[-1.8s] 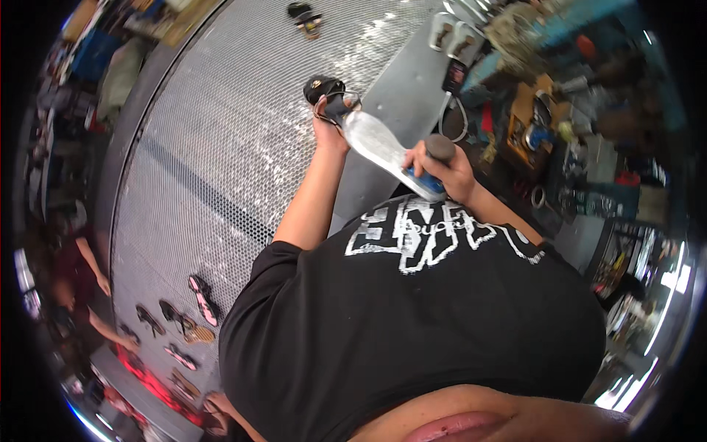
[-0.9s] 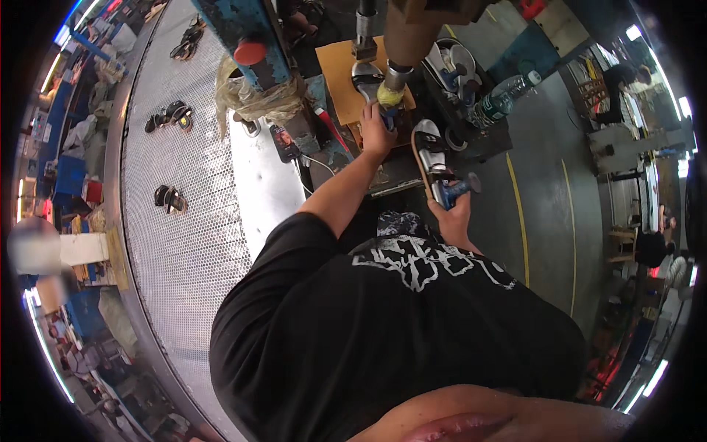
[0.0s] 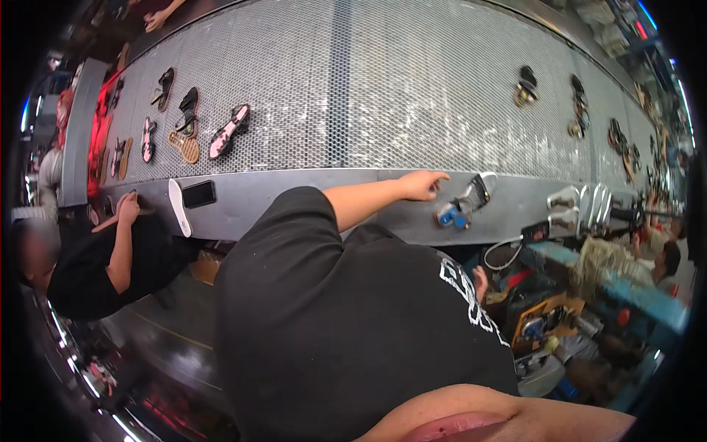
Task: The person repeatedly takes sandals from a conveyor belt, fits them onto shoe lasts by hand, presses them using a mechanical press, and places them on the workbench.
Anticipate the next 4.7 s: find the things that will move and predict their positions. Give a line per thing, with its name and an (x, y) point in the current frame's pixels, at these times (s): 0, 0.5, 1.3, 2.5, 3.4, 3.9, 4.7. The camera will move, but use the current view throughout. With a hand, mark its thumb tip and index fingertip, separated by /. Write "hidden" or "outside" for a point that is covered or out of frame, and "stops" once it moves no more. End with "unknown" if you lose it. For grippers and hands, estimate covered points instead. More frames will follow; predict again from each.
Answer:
silver shoe last with blue heel: (532, 328) (532, 328) (532, 328) (526, 302) (535, 323) (537, 327) hidden
black strappy sandal: (187, 112) (187, 112) (371, 128) (536, 236) (542, 318) hidden hidden
left hand: (431, 194)/(447, 179) (185, 119)/(179, 123) (359, 139)/(365, 135) (519, 255)/(515, 260) (417, 252)/(435, 242) (424, 250)/(432, 241) (178, 107)/(167, 113)
right hand: (470, 283)/(483, 274) (443, 262)/(457, 251) (450, 254)/(468, 247) (484, 312)/(502, 309) (512, 313)/(526, 323) (525, 313)/(534, 328) (442, 257)/(454, 252)

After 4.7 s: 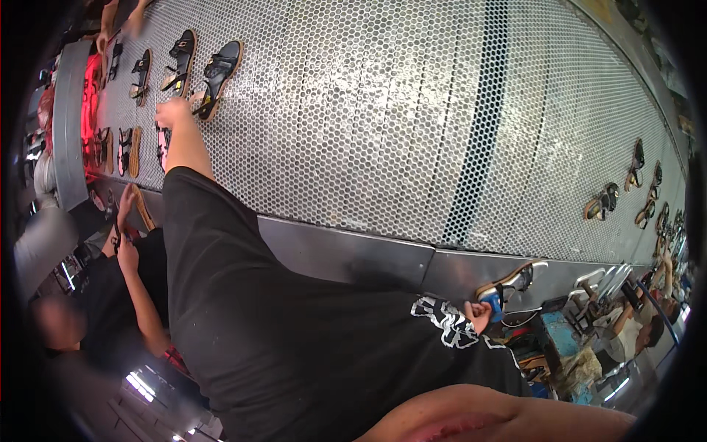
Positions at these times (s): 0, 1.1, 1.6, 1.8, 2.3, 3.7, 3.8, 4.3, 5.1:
silver shoe last with blue heel: hidden (520, 375) (520, 375) (520, 375) (529, 370) (504, 289) (507, 286) (521, 302) (485, 394)
silver shoe last with blue heel: (507, 287) (519, 289) (520, 368) (513, 385) (473, 401) (522, 373) stops
black strappy sandal: (517, 280) (522, 262) (617, 138) stops
black strappy sandal: hidden hidden (532, 379) (532, 379) (537, 373) (516, 282) (519, 279) (524, 274) (596, 121)
black strappy sandal: (179, 61) (376, 93) (552, 276) (552, 344) (482, 401) hidden hidden (535, 361) (535, 361)
black strappy sandal: (219, 77) (341, 146) (368, 167) (368, 167) (368, 167) (403, 144) (391, 153) (433, 233) (514, 381)
left hand: (167, 100)/(154, 109) (342, 115)/(330, 94) (538, 285)/(545, 280) (523, 346)/(529, 341) (508, 364)/(526, 366) (407, 91)/(368, 73) (405, 102)/(373, 78) (437, 260)/(449, 235) (495, 373)/(494, 365)
right hand: (467, 305)/(479, 303) (491, 300)/(512, 298) (488, 370)/(509, 369) (476, 384)/(492, 387) (457, 391)/(460, 396) (466, 287)/(496, 296) (478, 280)/(496, 289) (496, 306)/(519, 305) (461, 389)/(477, 389)

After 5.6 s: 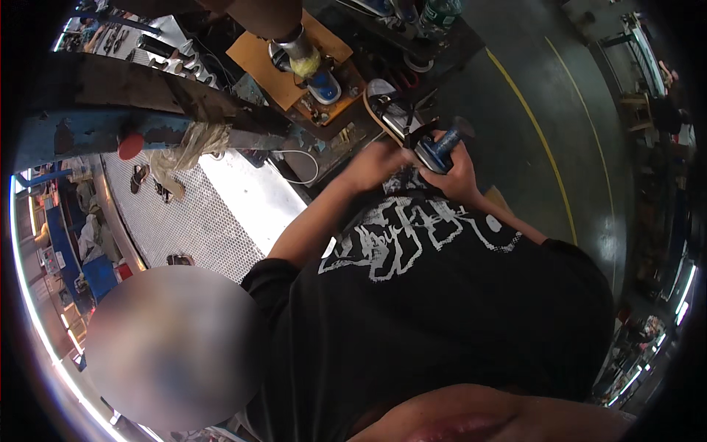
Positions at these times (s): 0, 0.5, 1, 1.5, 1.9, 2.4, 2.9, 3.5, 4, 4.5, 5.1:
silver shoe last with blue heel: (413, 130) (341, 99) (306, 92) (305, 92) (304, 92) (304, 92) (304, 92) (304, 92) (304, 92) (298, 75) (283, 251)
silver shoe last with blue heel: (314, 75) (307, 126) (292, 241) (295, 219) (295, 219) (295, 231) (288, 236) (287, 278) (306, 217) (402, 118) (298, 67)
black strappy sandal: (289, 57) (298, 111) (279, 235) (282, 217) (282, 217) (280, 231) (281, 230) (279, 255) (218, 292) stops
black strappy sandal: (395, 115) (329, 88) hidden hidden hidden hidden (284, 73) (284, 73) (284, 73) (283, 63) (273, 249)
black strappy sandal: hidden hidden hidden (346, 410) (350, 408) (267, 333) (275, 277) (303, 317) (270, 227) (384, 105) (275, 62)
left hand: (397, 150)/(395, 139) (337, 158)/(317, 141) (319, 260)/(293, 263) (341, 395)/(340, 404) (349, 401)/(360, 408) (291, 323)/(280, 330) (285, 295)/(266, 293) (311, 298)/(305, 281) (315, 209)/(315, 191) (338, 92)/(310, 79) (316, 241)/(292, 250)
right hand: (421, 173)/(433, 140) (359, 122)/(363, 97) (322, 111)/(324, 84) (354, 200)/(344, 194) (383, 165)/(370, 162) (325, 248)/(299, 226) (322, 232)/(294, 222) (315, 272)/(292, 262) (355, 229)/(337, 202) (414, 160)/(422, 131) (322, 94)/(332, 77)

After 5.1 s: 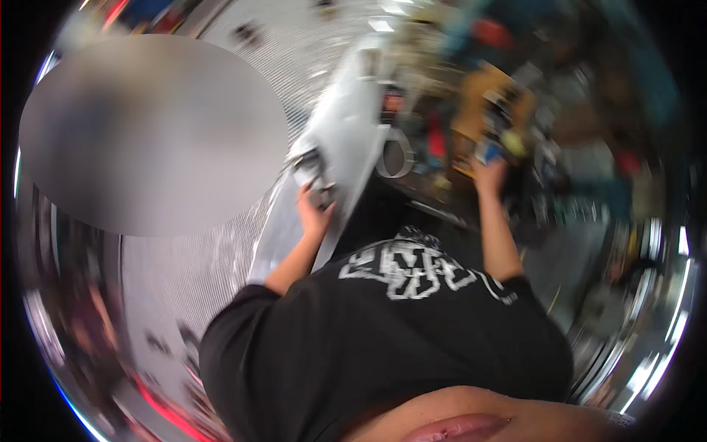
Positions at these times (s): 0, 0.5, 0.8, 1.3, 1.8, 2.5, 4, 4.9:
silver shoe last with blue heel: (494, 133) (487, 153) (487, 153) (487, 153) (487, 153) (487, 153) (460, 183) (491, 138)
black strappy sandal: (309, 168) (312, 166) (312, 166) (291, 181) (273, 183) (171, 158) stops
black strappy sandal: (497, 115) hidden hidden hidden hidden (217, 130) stops
black strappy sandal: hidden (154, 333) (154, 333) (153, 335) (195, 242) (234, 242) (459, 164) (496, 117)
left hand: (335, 206)/(315, 187) (238, 233)/(225, 225) (172, 321)/(167, 330) (173, 332)/(170, 339) (210, 263)/(202, 262) (248, 252)/(247, 255) (437, 215)/(439, 197) (233, 283)/(223, 277)
right hand: (472, 158)/(488, 160) (374, 221)/(370, 199) (357, 210)/(364, 185) (361, 213)/(373, 185) (330, 205)/(352, 187) (358, 199)/(364, 179) (437, 208)/(462, 191) (380, 205)/(381, 188)

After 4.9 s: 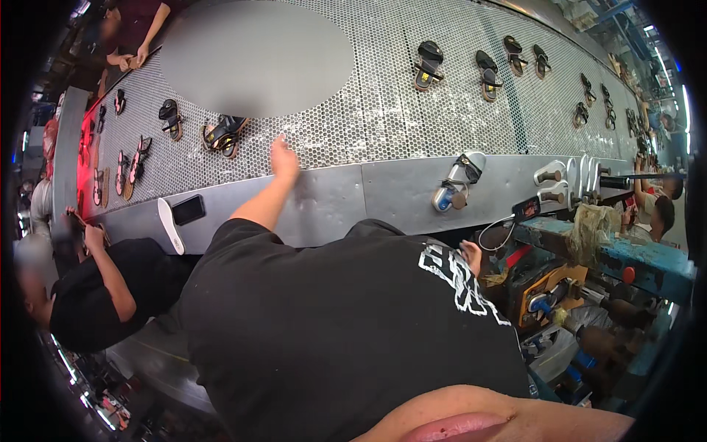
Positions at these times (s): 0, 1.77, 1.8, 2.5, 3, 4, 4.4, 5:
silver shoe last with blue heel: (457, 183) (506, 334) (506, 341) (549, 297) (549, 304) (488, 167) (527, 251) (558, 304)
silver shoe last with blue heel: (549, 298) (549, 298) (549, 298) (479, 235) (456, 204) stops
black strappy sandal: (560, 292) (560, 292) (560, 292) (486, 227) (460, 186) stops
black strappy sandal: (224, 133) (483, 296) (483, 307) (544, 279) (557, 297) (475, 173) (447, 28) (447, 28)
black strappy sandal: (170, 118) (170, 118) (170, 118) (170, 118) (170, 118) (443, 167) (505, 176) (565, 300)
left hand: (289, 152)/(287, 138) (480, 301)/(490, 297) (493, 298)/(506, 292) (441, 244)/(454, 231) (383, 179)/(403, 155) (433, 180)/(443, 188) (477, 192)/(485, 188) (449, 265)/(468, 258)
right hand: (458, 252)/(469, 244) (478, 323)/(493, 330) (476, 329)/(490, 337) (518, 290)/(524, 300) (535, 297)/(537, 311) (464, 204)/(486, 196) (464, 260)/(488, 242) (517, 289)/(525, 302)

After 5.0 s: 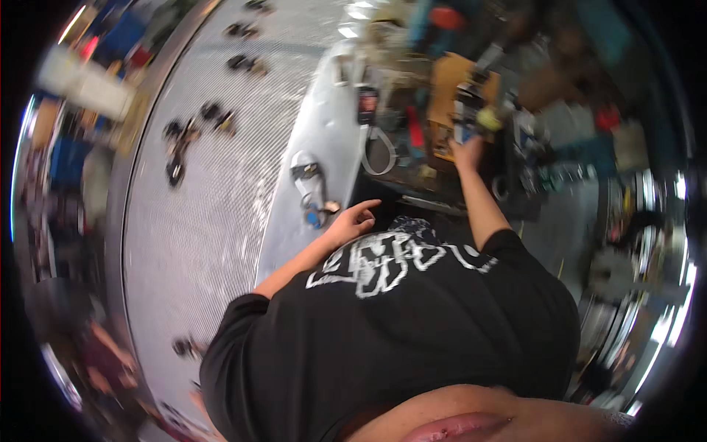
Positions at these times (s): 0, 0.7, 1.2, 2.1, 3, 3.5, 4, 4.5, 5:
silver shoe last with blue heel: (466, 116) (368, 173) (368, 173) (472, 121) (304, 188) (320, 181) (316, 184) (266, 192) (402, 177)
silver shoe last with blue heel: (310, 191) (304, 201) (271, 189) (501, 207) (468, 119) stops
black strappy sandal: (307, 178) (306, 185) (274, 178) (169, 173) stops
black strappy sandal: (468, 102) hidden hidden (467, 104) (302, 178) (315, 169) (291, 178) (190, 187) (190, 187)
black strappy sandal: (188, 348) (186, 341) (209, 282) (504, 191) (466, 100) stops
black strappy sandal: hidden (216, 345) (216, 345) (216, 345) (216, 345) (216, 345) (222, 294) (219, 216) (391, 168)
left hand: (371, 223)/(375, 200) (199, 342)/(203, 356) (238, 277)/(235, 268) (459, 158)/(451, 129) (315, 221)/(300, 205) (235, 362)/(228, 368) (238, 307)/(223, 302) (242, 216)/(246, 202) (405, 199)/(400, 183)
right hand: (448, 141)/(468, 135) (332, 226)/(336, 194) (293, 204)/(298, 171) (472, 233)/(494, 220) (449, 138)/(470, 133) (344, 223)/(343, 201) (317, 218)/(313, 194) (294, 225)/(282, 202) (406, 220)/(416, 193)

